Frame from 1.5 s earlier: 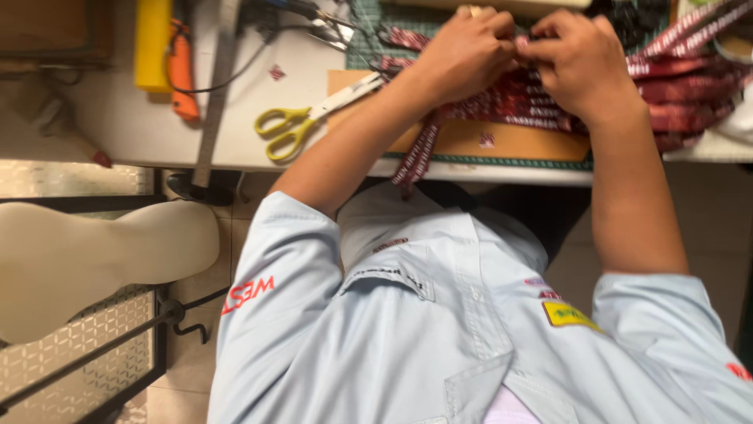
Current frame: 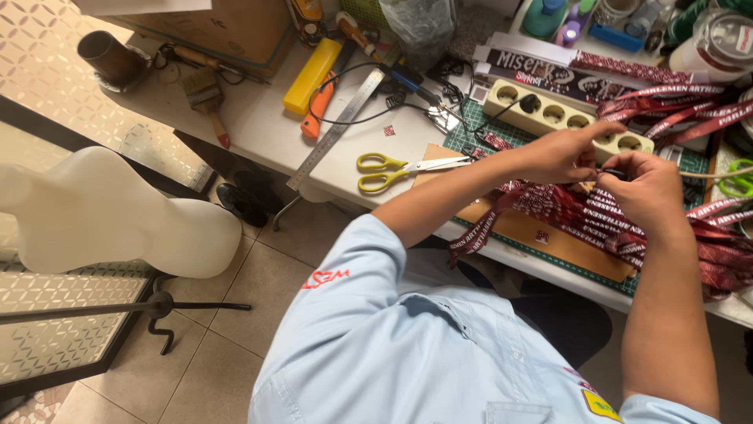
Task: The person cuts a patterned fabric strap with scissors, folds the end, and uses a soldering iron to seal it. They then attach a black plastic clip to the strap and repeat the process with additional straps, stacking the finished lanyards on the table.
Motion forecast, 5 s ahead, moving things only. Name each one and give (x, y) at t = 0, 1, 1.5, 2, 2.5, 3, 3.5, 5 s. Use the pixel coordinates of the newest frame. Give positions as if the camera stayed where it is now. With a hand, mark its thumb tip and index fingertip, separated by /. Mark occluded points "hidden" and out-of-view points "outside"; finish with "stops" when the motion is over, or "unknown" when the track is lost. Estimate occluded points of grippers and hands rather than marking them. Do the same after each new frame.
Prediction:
maroon lanyard with black clip: (500, 206) (521, 213) (534, 212) (537, 212) (569, 219) (585, 225) (583, 227) (564, 220)
blue soldering iron: (412, 86) hidden hidden hidden (472, 186) (484, 203) (482, 213) hidden
left hand: (590, 176)/(626, 127) (573, 185)/(580, 176) unknown
right hand: (597, 175)/(601, 171) (582, 192)/(583, 189) (577, 188)/(577, 184) (584, 185)/(585, 178) (633, 199)/(635, 197) (633, 205)/(637, 200) (628, 203)/(632, 200) (597, 190)/(595, 185)

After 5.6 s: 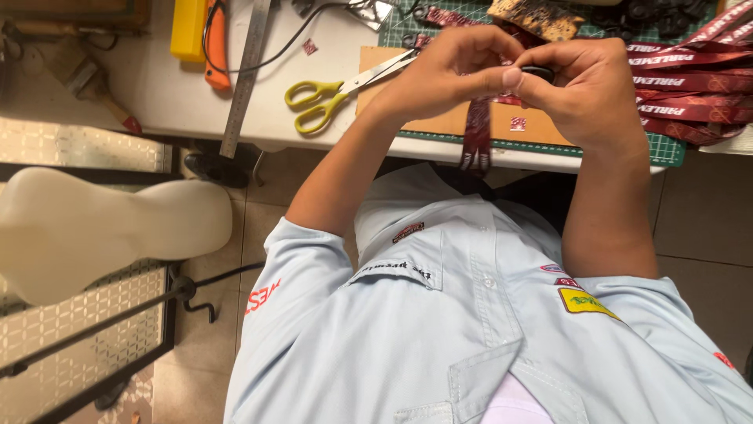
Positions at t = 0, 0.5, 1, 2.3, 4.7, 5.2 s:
maroon lanyard with black clip: (478, 127) (463, 134) (472, 120) (475, 109) (472, 110) (465, 126)
left hand: (503, 76)/(511, 70) (519, 100)/(519, 76) (505, 77)/(517, 86) unknown
right hand: (514, 76)/(512, 70) (527, 77)/(527, 66) (544, 60)/(540, 59) (532, 60)/(532, 55) (521, 64)/(522, 54) (517, 63)/(516, 53)

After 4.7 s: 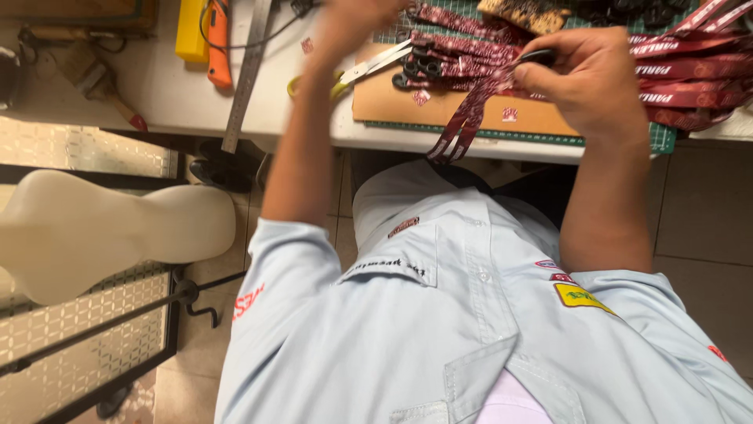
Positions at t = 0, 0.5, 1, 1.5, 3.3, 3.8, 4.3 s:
maroon lanyard with black clip: (469, 113) (463, 128) (461, 139) (484, 118) (578, 49) (579, 53) (571, 63)
right hand: (517, 67)/(518, 57) (514, 66)/(513, 56) (539, 64)/(540, 58) (529, 91)/(533, 52) (723, 65)/(725, 67) unknown

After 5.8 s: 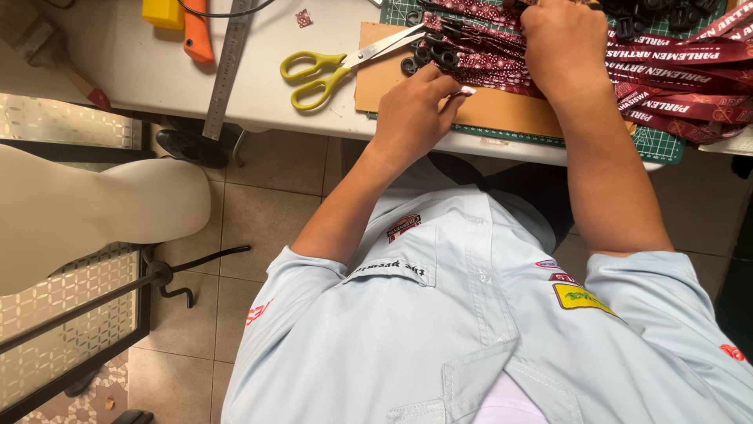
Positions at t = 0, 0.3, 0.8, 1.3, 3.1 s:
small patterned fabric scrap: (467, 91) (473, 59) hidden hidden hidden
left hand: (462, 97)/(459, 92) (468, 75)/(470, 70) (389, 52)/(395, 33) (308, 10)/(306, 0) (595, 52)/outside
right hand: (542, 26)/(532, 31) (480, 65)/(481, 59) (398, 57)/(390, 42) (469, 62)/(466, 42) outside

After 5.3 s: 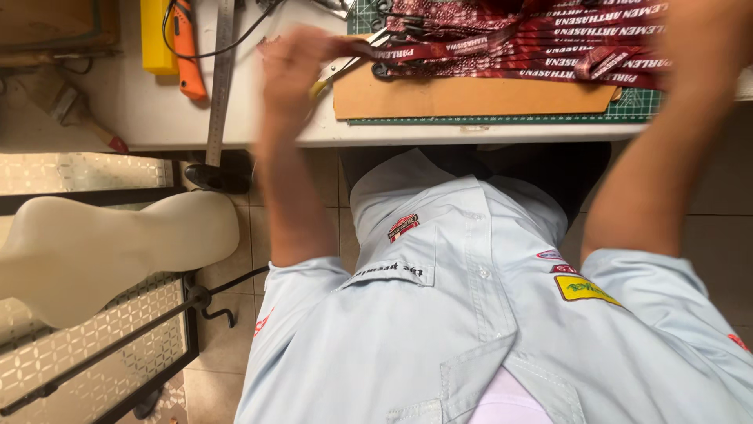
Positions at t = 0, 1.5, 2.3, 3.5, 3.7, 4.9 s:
maroon printed fabric strap: (441, 49) (500, 57) (539, 10) (524, 32) (493, 27) (545, 133)
left hand: (326, 29)/(338, 38) (455, 94)/(440, 21) (382, 34)/(382, 24) (438, 29)/(432, 11) (483, 45)/(485, 32) (501, 71)/(503, 55)
right hand: outside (549, 81)/(535, 70) (678, 5)/(683, 6) (634, 13)/(639, 20) (522, 56)/(523, 49) (511, 76)/(512, 75)

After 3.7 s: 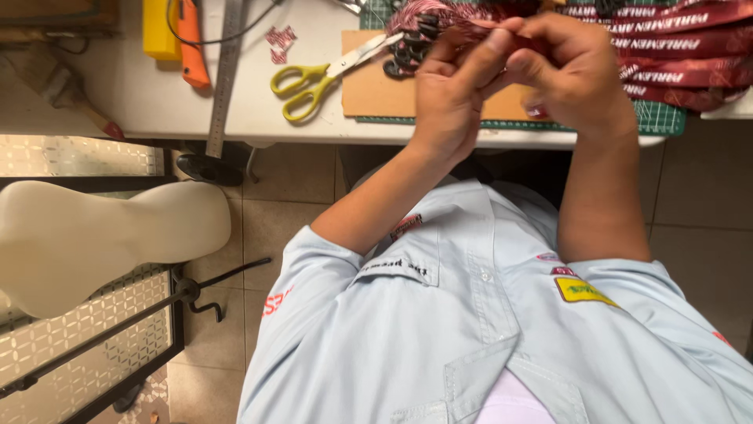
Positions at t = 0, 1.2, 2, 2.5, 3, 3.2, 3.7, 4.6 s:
maroon printed fabric strap: (494, 28) (544, 137) (483, 41) (481, 25) (529, 62) (531, 49) (539, 45) (506, 83)
left hand: (484, 46)/(486, 33) (502, 73)/(504, 57) (412, 22)/(412, 38) (383, 4)/(394, 16) (502, 48)/(507, 51) (462, 31)/(467, 44) (445, 40)/(429, 62) (499, 71)/(496, 90)
right hand: (523, 58)/(524, 51) (512, 79)/(512, 77) (548, 39)/(550, 40) (598, 29)/(597, 30) (562, 57)/(558, 61) (610, 41)/(604, 45) (650, 18)/(642, 38) (526, 70)/(526, 59)

